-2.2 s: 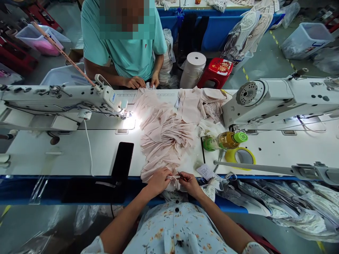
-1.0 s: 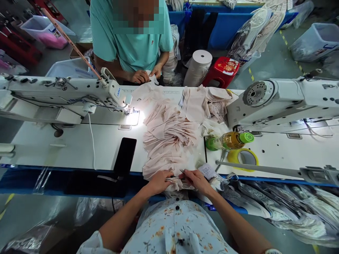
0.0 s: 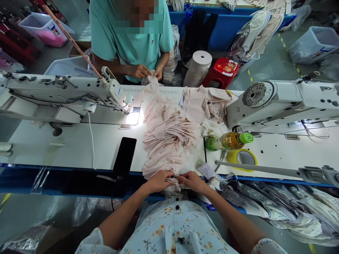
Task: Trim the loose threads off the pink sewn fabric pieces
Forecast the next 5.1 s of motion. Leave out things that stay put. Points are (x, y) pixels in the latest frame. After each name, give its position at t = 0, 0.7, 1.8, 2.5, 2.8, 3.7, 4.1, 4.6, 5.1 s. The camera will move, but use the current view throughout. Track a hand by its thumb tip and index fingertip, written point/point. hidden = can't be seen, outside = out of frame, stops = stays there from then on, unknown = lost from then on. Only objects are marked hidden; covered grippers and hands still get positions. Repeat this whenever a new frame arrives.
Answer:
small black thread snips: hidden hidden hidden (182, 179) (185, 171) (176, 169) (176, 168) hidden hidden
left hand: (174, 184)/(174, 184) (173, 185)/(174, 184) (174, 186)/(177, 181) (171, 174)/(175, 175) (171, 174)/(176, 174) (168, 176)/(173, 176) stops
right hand: (177, 176)/(180, 186) (178, 177)/(181, 186) (181, 174)/(182, 185) (181, 180)/(181, 183) (183, 173)/(182, 176) (176, 166)/(180, 176) (176, 167)/(180, 175) (173, 168)/(180, 175) (173, 169)/(180, 177)

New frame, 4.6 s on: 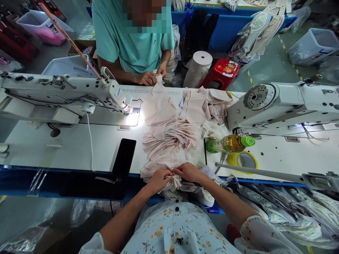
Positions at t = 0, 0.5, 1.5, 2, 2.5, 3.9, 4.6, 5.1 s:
left hand: (167, 178)/(174, 178) (167, 179)/(174, 177) (168, 185)/(177, 185) (171, 169)/(177, 169) (169, 166)/(175, 166) (169, 178)/(177, 177) (167, 179)/(175, 180) (170, 173)/(178, 170)
right hand: (173, 170)/(180, 178) (173, 171)/(180, 179) (180, 163)/(183, 169) (183, 165)/(182, 168) (178, 166)/(179, 167) (175, 167)/(182, 175) (182, 163)/(184, 174) (181, 172)/(185, 176)

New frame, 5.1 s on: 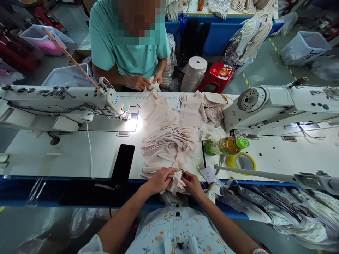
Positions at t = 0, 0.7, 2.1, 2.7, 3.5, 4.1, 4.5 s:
left hand: (169, 178)/(177, 174) (174, 171)/(179, 168) (168, 182)/(176, 181) (168, 182)/(177, 181) (170, 170)/(179, 168) (175, 167)/(181, 166) (175, 168)/(181, 167)
right hand: (181, 177)/(184, 180) (185, 171)/(183, 171) (176, 170)/(181, 179) (174, 172)/(182, 178) (183, 173)/(181, 174) (183, 183)/(181, 184) (185, 165)/(186, 160)

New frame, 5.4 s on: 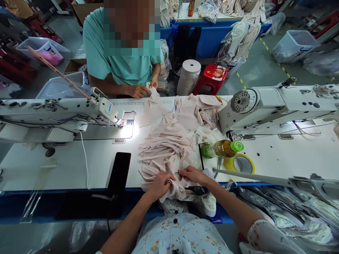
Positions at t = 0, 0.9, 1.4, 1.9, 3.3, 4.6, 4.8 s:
left hand: (167, 184)/(175, 182) (166, 184)/(175, 184) (165, 184)/(174, 183) (164, 184)/(173, 183) (164, 183)/(173, 183) (170, 176)/(174, 173) (168, 179)/(173, 176)
right hand: (177, 170)/(180, 181) (173, 171)/(179, 181) (176, 174)/(179, 184) (178, 172)/(181, 185) (172, 173)/(180, 183) (174, 180)/(173, 181) (178, 177)/(179, 183)

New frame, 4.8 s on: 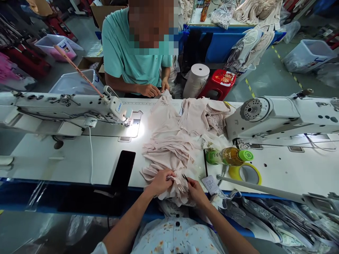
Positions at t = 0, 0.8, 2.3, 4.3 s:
small black thread snips: (186, 179) (176, 171) (183, 171) (171, 178)
bunch of pale pink sewn fabric pieces: (178, 184) (175, 183) (174, 184) (156, 188)
left hand: (171, 181)/(177, 179) (168, 182)/(175, 180) (164, 187)/(173, 185) unknown
right hand: (182, 180)/(181, 186) (174, 169)/(179, 178) (178, 176)/(174, 171) (166, 186)/(166, 186)

